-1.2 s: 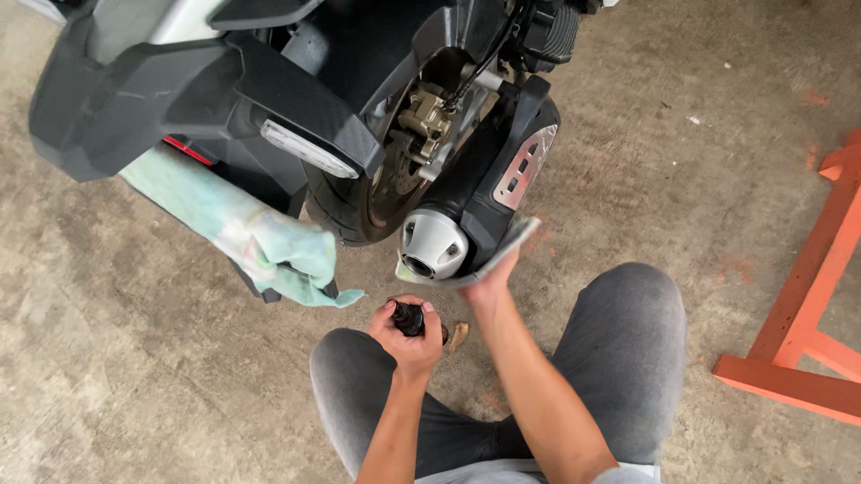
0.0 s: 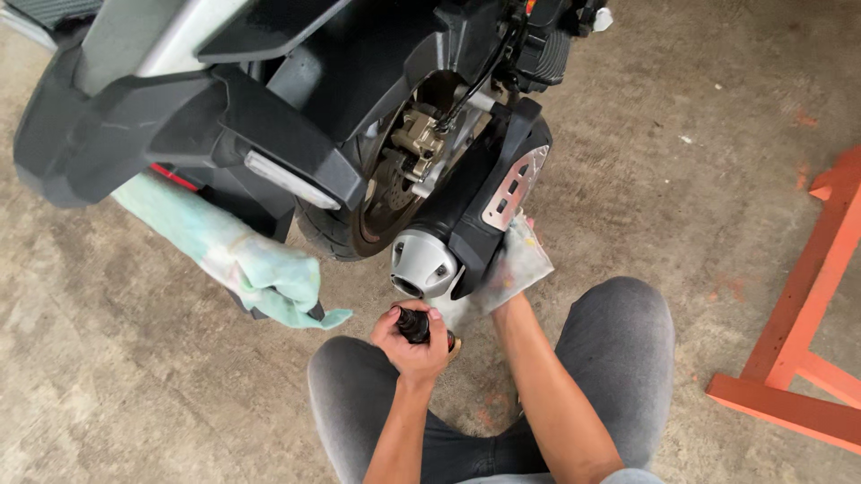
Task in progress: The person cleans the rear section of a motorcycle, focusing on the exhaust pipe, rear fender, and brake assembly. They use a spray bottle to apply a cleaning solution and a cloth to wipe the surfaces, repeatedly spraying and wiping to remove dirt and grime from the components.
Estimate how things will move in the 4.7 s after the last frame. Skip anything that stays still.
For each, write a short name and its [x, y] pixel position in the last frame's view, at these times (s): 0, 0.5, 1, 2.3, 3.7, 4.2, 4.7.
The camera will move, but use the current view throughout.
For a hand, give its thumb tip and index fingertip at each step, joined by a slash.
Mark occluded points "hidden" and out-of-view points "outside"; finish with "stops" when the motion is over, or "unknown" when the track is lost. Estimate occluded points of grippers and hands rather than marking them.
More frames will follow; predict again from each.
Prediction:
black spray bottle: [417, 327] [426, 328] [431, 324] [431, 321] [435, 326] stops
light grey wiping cloth: [513, 266] [511, 244] [498, 258] [481, 270] [526, 176] [543, 113] [532, 141]
left hand: [436, 311]/[396, 308] [443, 313]/[406, 309] [448, 307]/[410, 305] [451, 306]/[416, 301] [453, 311]/[419, 305] [451, 311]/[418, 303] [459, 312]/[426, 302]
right hand: [518, 220]/[493, 204] [532, 205]/[519, 186] [515, 227]/[506, 215] [511, 228]/[478, 217] [493, 193]/[483, 162] [509, 133]/[502, 119] [491, 187]/[467, 184]

